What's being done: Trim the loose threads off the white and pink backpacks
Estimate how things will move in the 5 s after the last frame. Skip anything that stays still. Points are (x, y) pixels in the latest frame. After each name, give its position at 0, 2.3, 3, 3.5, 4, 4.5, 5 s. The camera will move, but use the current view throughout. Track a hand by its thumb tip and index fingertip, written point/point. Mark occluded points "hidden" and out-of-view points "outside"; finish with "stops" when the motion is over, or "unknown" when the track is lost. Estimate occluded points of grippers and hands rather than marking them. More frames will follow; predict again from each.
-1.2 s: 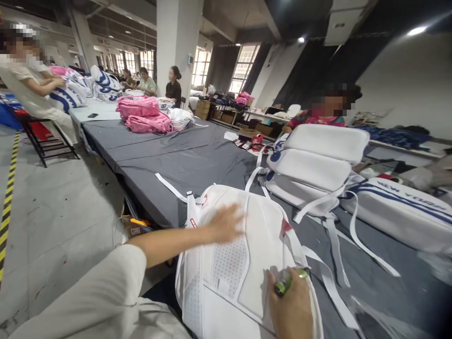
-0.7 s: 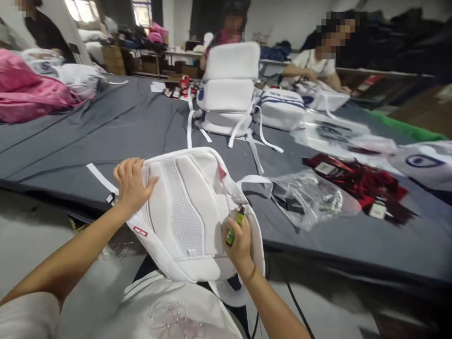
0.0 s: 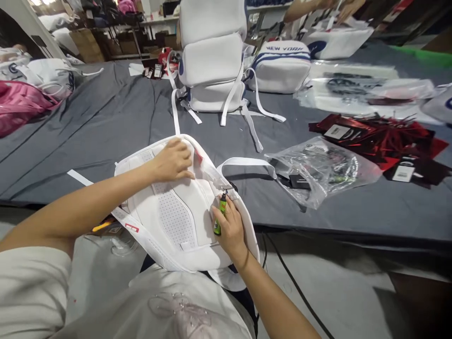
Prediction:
white backpack with mesh back panel: (182, 207) (172, 194) (170, 188) (171, 183) (179, 199) (175, 205) (168, 197)
green pen-shaped tool: (220, 214) (186, 168) hidden hidden (186, 142) (230, 196) (226, 195)
left hand: (198, 180)/(186, 172) (155, 146)/(155, 151) (161, 148)/(158, 154) (163, 149)/(159, 155) (164, 156)/(159, 146) (199, 192)/(193, 180) (197, 194)/(195, 193)
right hand: (220, 218)/(212, 208) (193, 166)/(186, 167) unknown

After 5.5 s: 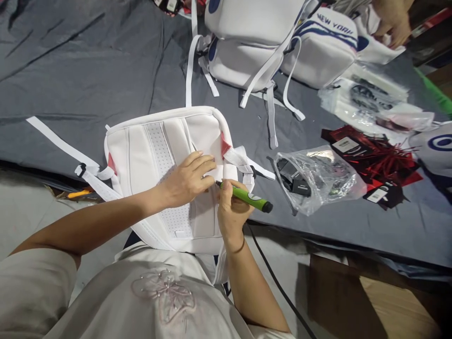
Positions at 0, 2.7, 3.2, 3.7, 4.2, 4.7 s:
white backpack with mesh back panel: (173, 181) (197, 256) (202, 245) (213, 236) (220, 231) (216, 229)
green pen-shaped tool: (246, 196) (218, 256) (217, 273) (214, 301) (211, 290) (206, 282)
left hand: (210, 183)/(206, 183) (197, 226)/(193, 213) (175, 232)/(181, 227) (191, 199)/(219, 175) (199, 205)/(236, 180) (189, 190)/(239, 182)
right hand: (228, 180)/(223, 184) (205, 229)/(199, 226) (208, 245)/(203, 255) (202, 270)/(192, 273) (199, 260)/(189, 259) (195, 250)/(187, 250)

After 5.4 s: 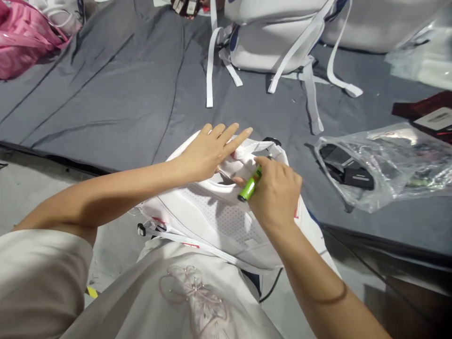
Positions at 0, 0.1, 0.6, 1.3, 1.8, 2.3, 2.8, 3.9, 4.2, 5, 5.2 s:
white backpack with mesh back panel: (230, 202) (229, 202) (225, 201) (220, 198) (220, 197) (219, 196) (222, 195) (236, 209) (232, 208) (230, 207) (227, 206)
green pen-shaped tool: (251, 184) (241, 172) (248, 174) (239, 178) (233, 181) (231, 180) (230, 182) outside hidden (232, 184) (232, 188)
left hand: (225, 164)/(252, 130) (223, 163)/(248, 129) (219, 164)/(242, 129) (230, 165)/(236, 133) (229, 159)/(234, 133) (221, 161)/(235, 135) (216, 160)/(234, 134) (232, 168)/(241, 135) (233, 166)/(241, 133) (214, 160)/(232, 139) (211, 160)/(233, 138)
right hand: (248, 169)/(254, 159) (248, 162)/(249, 156) (240, 165)/(245, 154) (231, 182)/(225, 177) (225, 181)/(220, 177) stops

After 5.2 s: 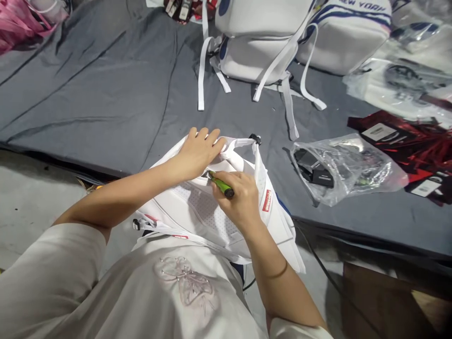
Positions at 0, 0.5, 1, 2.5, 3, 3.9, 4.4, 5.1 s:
white backpack with mesh back panel: (218, 202) (219, 208) (217, 203) (216, 199) (214, 194) (218, 193) stops
green pen-shaped tool: (222, 186) (223, 189) (212, 188) (206, 182) (199, 174) (197, 175) (197, 177) (195, 172)
left hand: (203, 160)/(222, 140) (192, 174)/(222, 138) (185, 171)/(209, 134) (177, 163)/(211, 134) (175, 160)/(211, 134) (183, 167)/(212, 134) stops
right hand: (213, 182)/(210, 177) (215, 189)/(212, 183) (204, 187)/(199, 182) (198, 180)/(197, 174) (192, 175)/(192, 169) (190, 177)/(186, 169) (190, 176)/(185, 169) (190, 175)/(181, 168)

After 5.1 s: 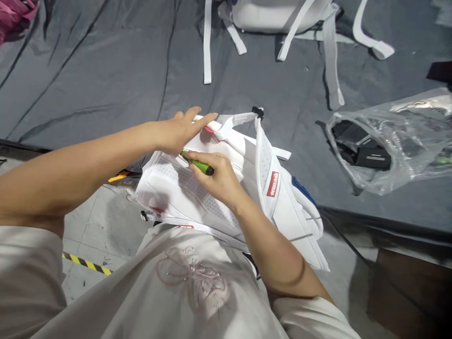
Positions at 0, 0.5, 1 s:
left hand: (186, 156)/(218, 113) (184, 153)/(216, 115) (177, 146)/(214, 117)

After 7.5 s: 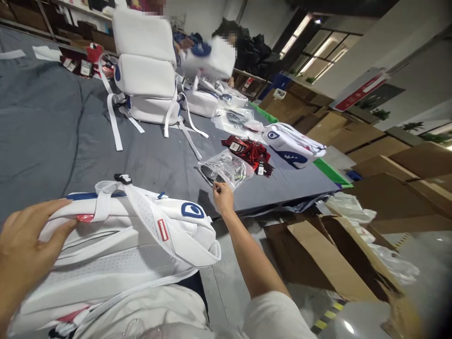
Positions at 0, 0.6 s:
white backpack with mesh back panel: (120, 250) (112, 258)
dark red and black pen: (218, 188) (142, 273)
left hand: (74, 216)/(72, 202) (128, 275)/(128, 269)
right hand: (214, 185)/(213, 185) (136, 277)/(139, 277)

